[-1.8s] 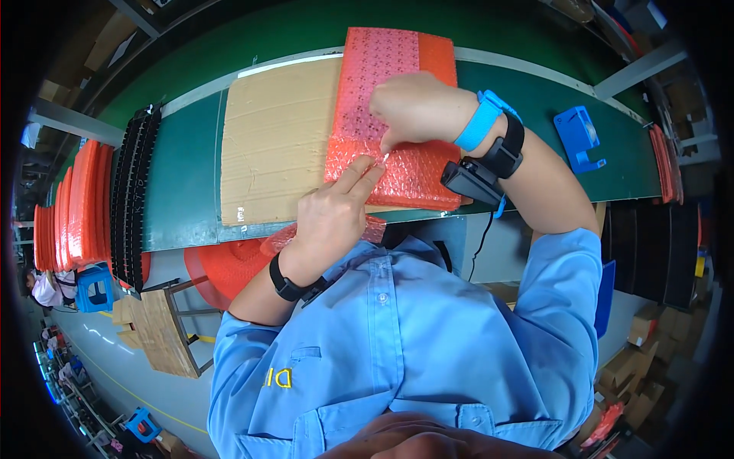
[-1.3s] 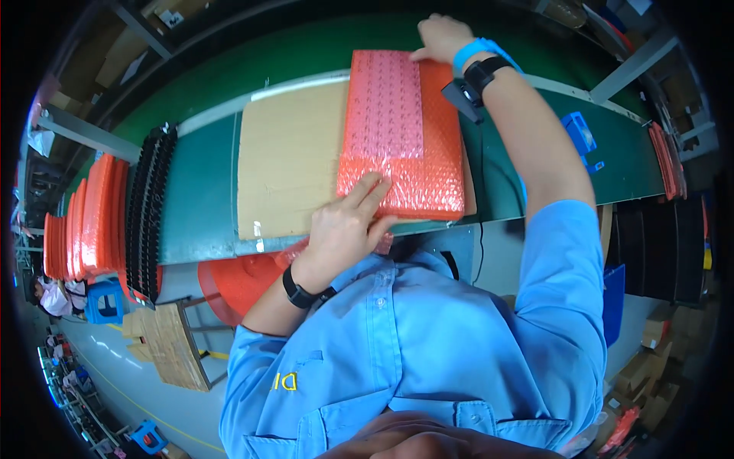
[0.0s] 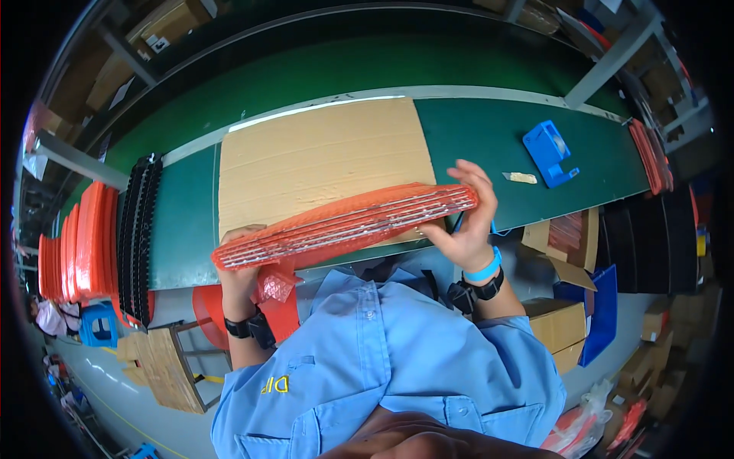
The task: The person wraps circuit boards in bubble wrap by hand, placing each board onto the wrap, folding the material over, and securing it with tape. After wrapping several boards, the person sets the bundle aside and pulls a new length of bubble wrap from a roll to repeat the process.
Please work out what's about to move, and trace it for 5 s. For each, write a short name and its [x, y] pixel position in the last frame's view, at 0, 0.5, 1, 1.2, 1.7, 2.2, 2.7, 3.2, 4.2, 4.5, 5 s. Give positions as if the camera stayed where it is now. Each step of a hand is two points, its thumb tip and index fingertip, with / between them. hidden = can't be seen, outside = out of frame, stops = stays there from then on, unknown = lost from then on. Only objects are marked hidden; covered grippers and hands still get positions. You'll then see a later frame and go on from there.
red bubble-wrapped bundle of circuit boards: [346, 226] [346, 230] [346, 231] [347, 230] [351, 214] [259, 236] [70, 257] [84, 233] [83, 240] stops
long strip of red bubble wrap: [275, 285] [275, 285] [275, 285] [275, 285] [275, 285] [275, 285] [136, 317] [137, 283] [346, 288] [288, 249] [266, 262]
right hand: [423, 222]/[463, 183] [416, 230]/[420, 228] [417, 227]/[421, 228] [417, 227]/[422, 222] [425, 203]/[431, 174] [340, 167]/[325, 155] [365, 183]/[362, 175] [367, 185]/[367, 179] [357, 308]/[350, 297] [434, 53]/[423, 12] [316, 121]/[298, 118]

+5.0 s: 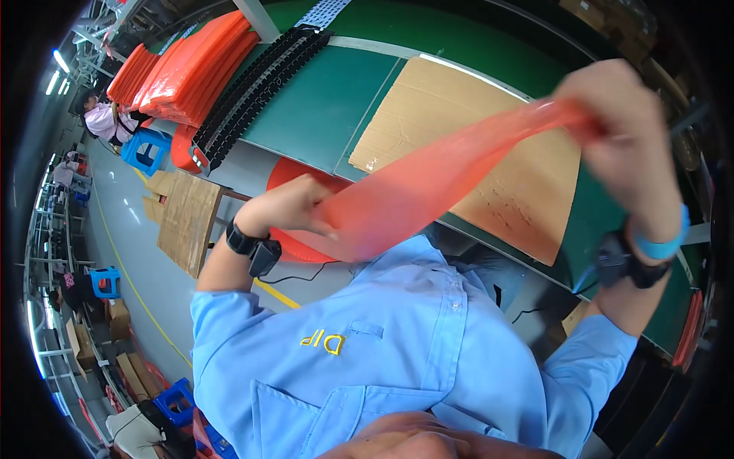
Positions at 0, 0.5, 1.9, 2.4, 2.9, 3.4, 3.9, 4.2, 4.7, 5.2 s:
long strip of red bubble wrap: [430, 184] [473, 144] [520, 175] [519, 164] [525, 162] [518, 202] [494, 182] [447, 185] [583, 196] [576, 182]
white keyboard circuit board: [325, 13] [325, 13] [325, 13] [406, 6] [420, 5] [623, 174] [647, 224] [586, 202] [598, 199] [578, 183]
left hand: [332, 237]/[332, 218] [346, 222]/[340, 194] [432, 263]/[449, 245] [401, 39]/[371, 17] [409, 31]/[372, 10] [468, 103]/[506, 68] [525, 115]/[510, 101] [521, 141]/[512, 129] [528, 121]/[545, 118] [482, 117]/[511, 110]
right hand: [571, 114]/[566, 102] [598, 46]/[603, 31] [476, 224]/[490, 185] [476, 223]/[483, 203] [479, 216]/[484, 200] [598, 199]/[550, 178] [585, 246]/[584, 201] [527, 229]/[537, 198] [509, 224]/[519, 194] [494, 222]/[499, 193]

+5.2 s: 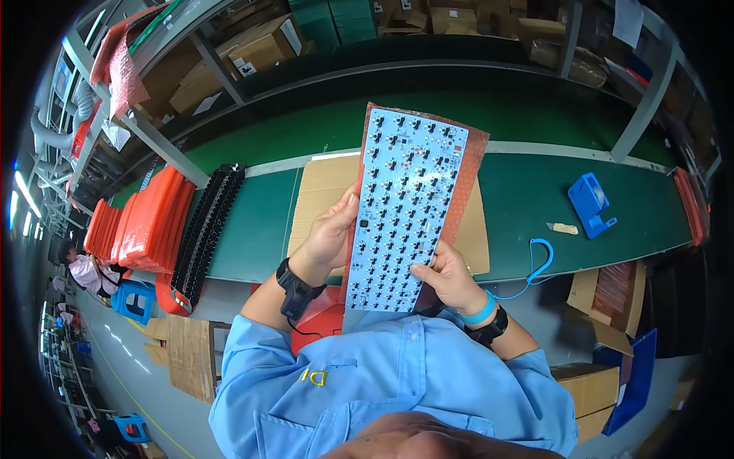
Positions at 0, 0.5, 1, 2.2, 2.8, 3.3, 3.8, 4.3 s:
long strip of red bubble wrap: [464, 193] [465, 190] [465, 193] [381, 228] [417, 222] [415, 225] [420, 214] [419, 208]
white keyboard circuit board: [405, 210] [405, 210] [400, 215] [490, 86] [394, 200] [385, 199] [400, 192] [403, 181]
left hand: [351, 195]/[377, 173] [351, 202]/[375, 176] [370, 226]/[372, 180] [331, 310]/[335, 306] [356, 306]/[364, 304] [355, 314]/[362, 309] [373, 282]/[377, 255] [303, 189]/[296, 180]
right hand: [414, 267]/[408, 241] [413, 267]/[408, 244] [414, 273]/[413, 250] [540, 33]/[521, 13] [387, 260]/[393, 244] [387, 266]/[389, 250] [388, 278]/[389, 254] [407, 281]/[398, 264]

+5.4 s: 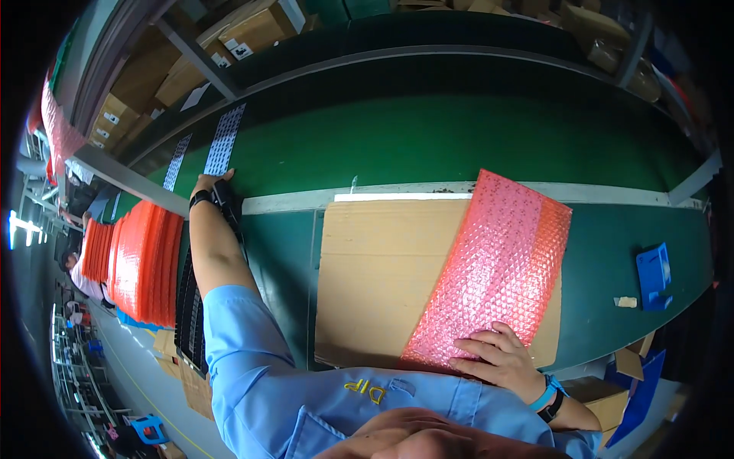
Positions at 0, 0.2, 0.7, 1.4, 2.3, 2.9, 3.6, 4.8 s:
long strip of red bubble wrap: [493, 270] [495, 275] [496, 291] [445, 345] [505, 343] [509, 339] [508, 341] [468, 320]
white keyboard circuit board: [484, 262] [487, 267] [486, 279] hidden hidden hidden hidden hidden
white keyboard circuit board: [225, 140] [243, 128] [458, 149] [613, 359] [480, 305] [475, 294] [479, 290] [477, 323]
left hand: [234, 174]/[211, 167] [246, 159]/[213, 160] [332, 227]/[335, 182] [414, 329]/[417, 319] [422, 336]/[416, 316] [421, 338]/[415, 318] [421, 339]/[413, 322] [387, 389]/[397, 384]
right hand: [475, 370]/[455, 361] [470, 373]/[456, 361] [453, 390]/[453, 356] [501, 344]/[491, 316] [533, 206]/[520, 172] [520, 186]/[517, 168] [515, 181]/[508, 167] [439, 357]/[435, 329]

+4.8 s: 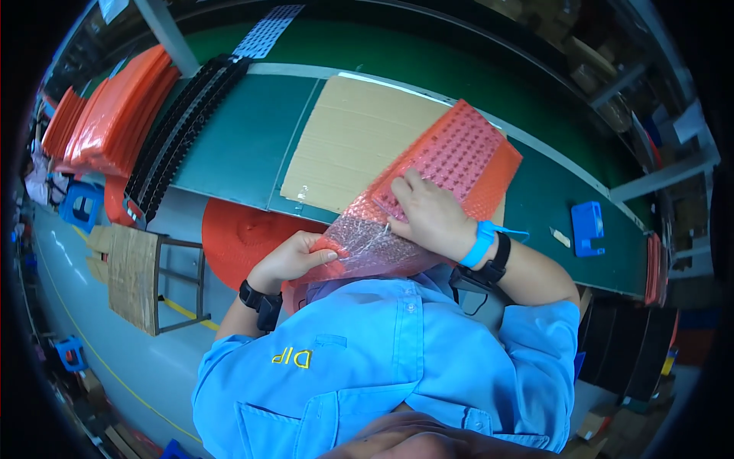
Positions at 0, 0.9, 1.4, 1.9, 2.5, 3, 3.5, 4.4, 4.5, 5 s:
long strip of red bubble wrap: [424, 189] [425, 180] [441, 169] [482, 170] [482, 170] [445, 227] [445, 227] [420, 217] [427, 218] [432, 220]
white keyboard circuit board: [442, 166] [440, 152] [442, 150] [477, 141] hidden hidden hidden hidden hidden hidden
white keyboard circuit board: [267, 32] [267, 32] [349, 6] [588, 96] [521, 168] [451, 160] [448, 159] [508, 204] [518, 208] [531, 211]
left hand: [337, 257]/[346, 255] [290, 74]/[276, 72] [315, 43]/[282, 37] [345, 131]/[384, 125] [327, 182]/[327, 147] [369, 204]/[367, 172] [371, 202]/[366, 177] [314, 212]/[312, 202] [314, 211]/[310, 203] [318, 204]/[306, 197]
right hand: [395, 218]/[397, 187] [383, 216]/[388, 179] [375, 218]/[382, 183] [393, 195]/[418, 143] [528, 117]/[518, 107] [473, 111]/[472, 104] [468, 114]/[472, 108] [492, 217]/[503, 200] [491, 218]/[500, 201] [487, 222]/[493, 202]

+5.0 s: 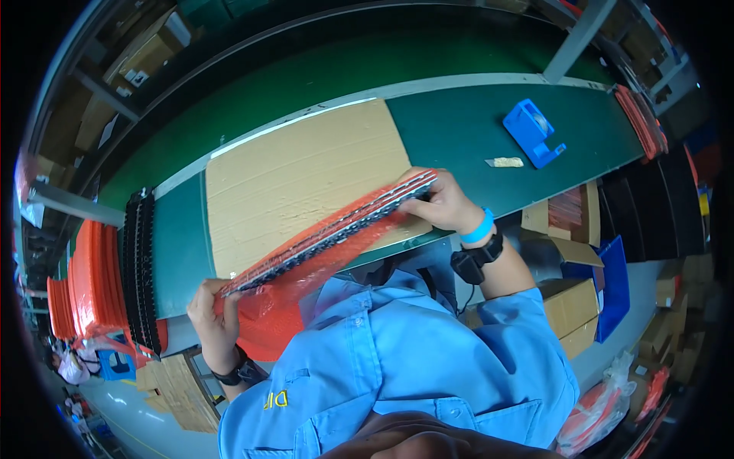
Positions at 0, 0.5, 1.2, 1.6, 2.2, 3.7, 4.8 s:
long strip of red bubble wrap: [315, 258] [288, 235] [314, 231] [313, 241] [303, 258] [288, 280] [278, 329]
white keyboard circuit board: [333, 235] [434, 87] [327, 68] [334, 141] [335, 142] [340, 152] [325, 150]
left hand: [238, 288]/[227, 288] [245, 299]/[241, 291] [263, 356]/[268, 350] [271, 364]/[277, 359] [266, 358]/[269, 353] [179, 363]/[169, 357] [210, 437]/[213, 442]
right hand: [400, 210]/[396, 185] [579, 27]/outside [356, 71]/[353, 47] [312, 211]/[309, 182] [303, 214]/[282, 193] [308, 207]/[281, 198] [305, 205]/[281, 195]

